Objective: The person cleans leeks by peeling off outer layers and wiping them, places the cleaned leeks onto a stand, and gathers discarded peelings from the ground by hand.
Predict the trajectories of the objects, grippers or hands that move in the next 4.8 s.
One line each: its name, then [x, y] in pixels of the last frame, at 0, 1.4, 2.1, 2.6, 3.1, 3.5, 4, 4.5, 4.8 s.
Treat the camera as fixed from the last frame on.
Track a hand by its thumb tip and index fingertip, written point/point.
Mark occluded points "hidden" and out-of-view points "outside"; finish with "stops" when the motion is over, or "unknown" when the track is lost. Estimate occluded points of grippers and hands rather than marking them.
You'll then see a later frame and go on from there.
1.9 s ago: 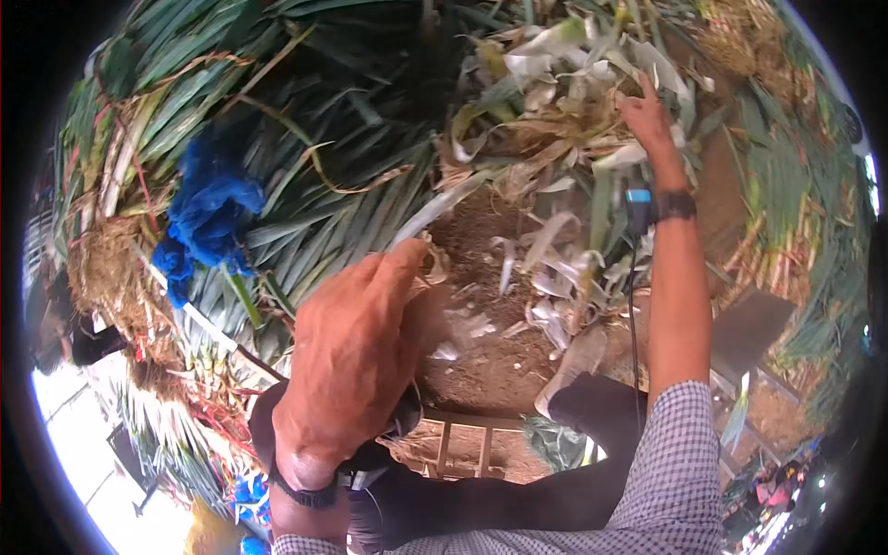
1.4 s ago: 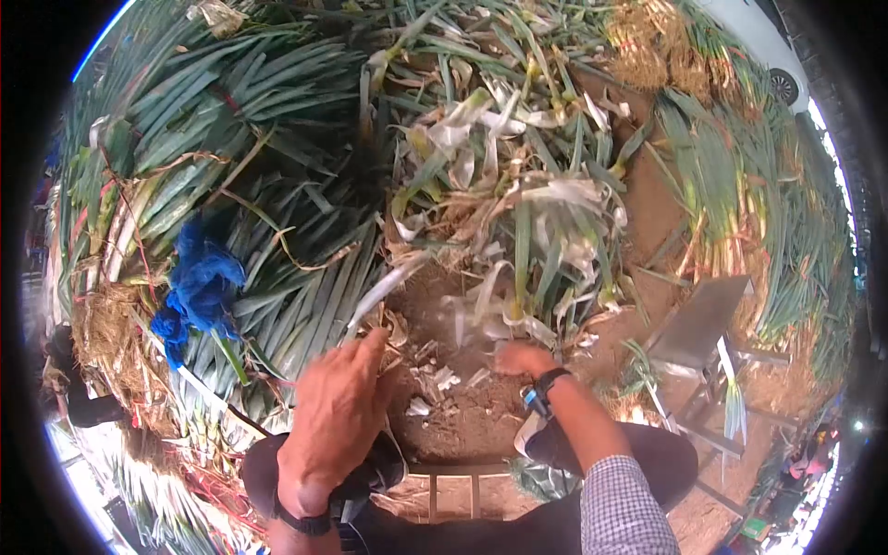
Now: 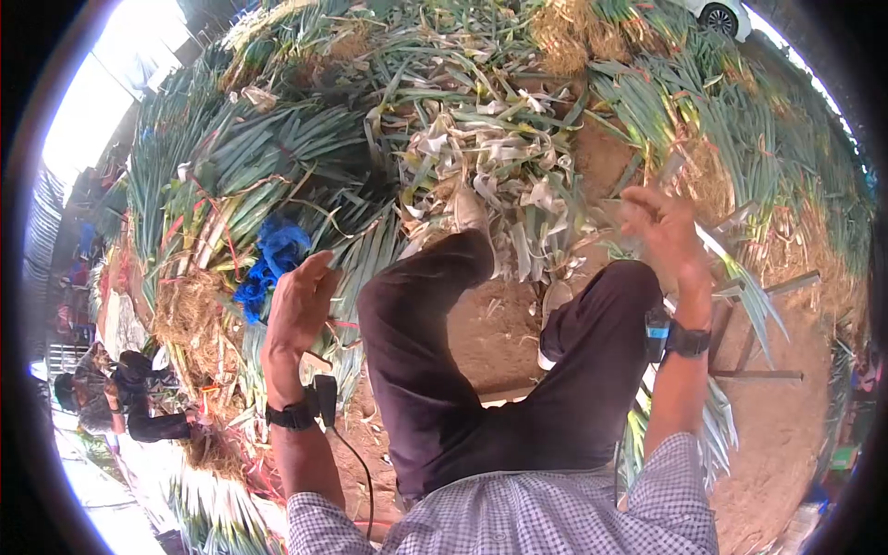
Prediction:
small wooden stool: [505, 395] [505, 395] [505, 395] [505, 395] [505, 395] [505, 395] [495, 393] [497, 374] [495, 359]
left hand: [336, 275]/[328, 256] [383, 284]/[385, 260] [345, 309]/[345, 283] [369, 324]/[370, 289] [355, 380]/[356, 372] [391, 422]/[388, 424] [381, 425]/[378, 431] [383, 404]/[380, 410] [386, 378]/[383, 387]
right hand: [630, 208]/[628, 196] [673, 246]/[673, 234] [679, 253]/[677, 240] [676, 263]/[673, 250] [601, 391]/[595, 388] [563, 396]/[565, 396] [599, 408]/[601, 410] [625, 366]/[628, 369] [618, 359]/[621, 363]

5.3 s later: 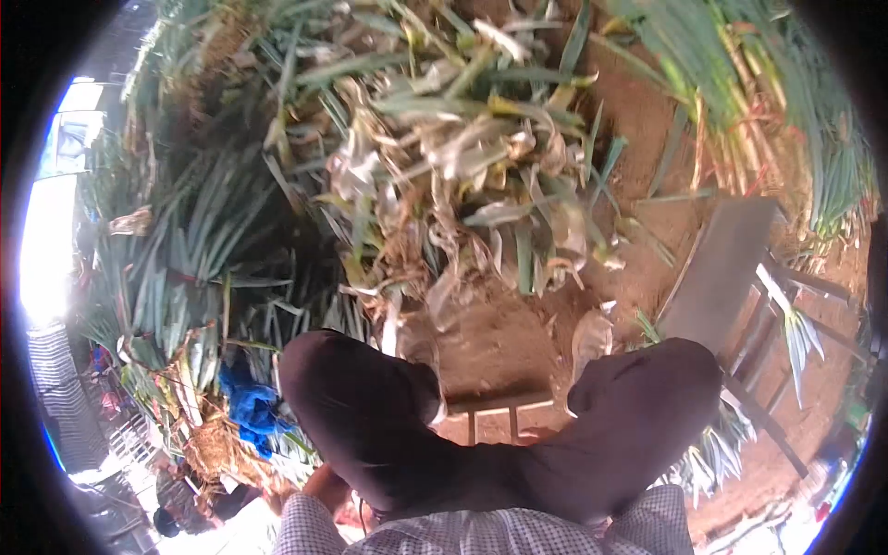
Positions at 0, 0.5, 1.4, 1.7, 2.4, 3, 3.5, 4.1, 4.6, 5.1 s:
large bunch of leek peelings: [451, 173] [451, 173] [451, 173] [443, 165] [423, 115] [491, 163] hidden outside outside hidden
small bunch of leek leaves and scraps: hidden hidden hidden hidden hidden hidden [137, 150] [137, 150] [390, 242] [392, 166]
left hand: [387, 463]/[388, 458] [400, 477]/[403, 470] [310, 197]/[307, 203] [358, 178]/[358, 181] [404, 130]/[420, 131] [473, 220]/[470, 195] unknown
right hand: [604, 434]/[607, 429] [641, 443]/[650, 431] [606, 170]/[623, 187] [513, 164]/[539, 160] [425, 169]/[429, 151] [490, 257]/[490, 250] outside [473, 312]/[483, 311] [452, 293]/[455, 291] [626, 132]/[638, 130]

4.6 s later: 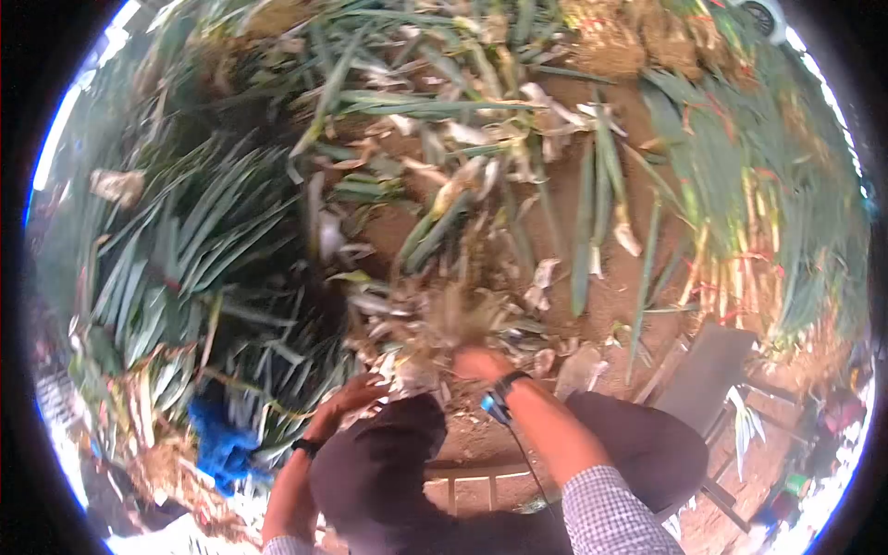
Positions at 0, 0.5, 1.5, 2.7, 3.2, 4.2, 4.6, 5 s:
small bunch of leek leaves and scraps: [437, 322] [426, 227] [439, 172] [554, 301] hidden hidden hidden hidden
handful of dry peel scraps: hidden hidden hidden [426, 323] [399, 300] [542, 145] stops
left hand: [388, 391]/[385, 381] [401, 338]/[404, 345] [448, 188]/[447, 180] [361, 445]/[409, 328] [300, 320]/[301, 295] [352, 330]/[348, 293] [354, 316]/[349, 279] [390, 337]/[391, 306]
right hand: [456, 368]/[457, 365] [643, 250]/[652, 248] [441, 196]/[448, 197] [449, 328]/[449, 332] [376, 327]/[373, 298] [390, 270]/[388, 256] [443, 332]/[437, 323] [521, 348]/[529, 339]

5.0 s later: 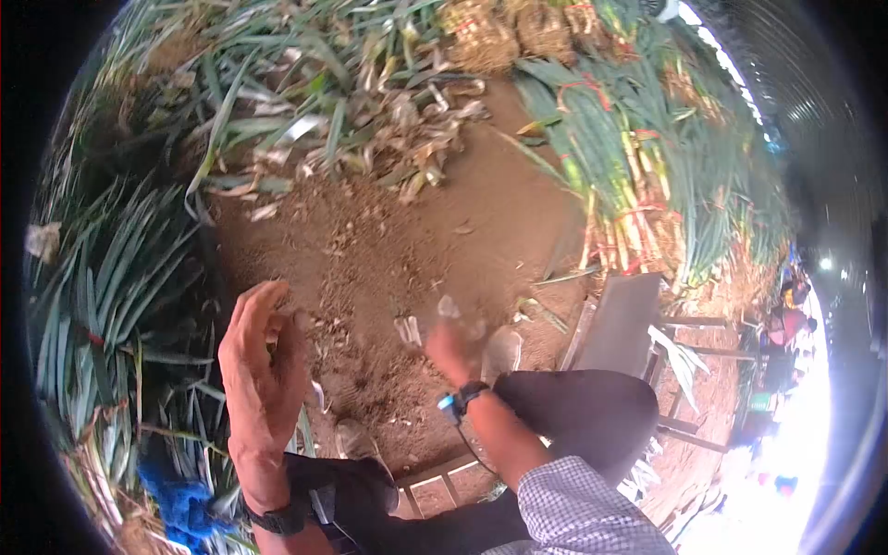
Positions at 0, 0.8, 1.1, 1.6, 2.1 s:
left hand: [289, 323]/[284, 290] [416, 331]/[404, 293] [401, 357]/[405, 329] [464, 432]/[472, 405] [404, 403]/[387, 388]
right hand: [432, 339]/[438, 329] [498, 56]/[504, 44] [573, 275]/[568, 248] [498, 443]/[494, 411] [818, 421]/[813, 406]

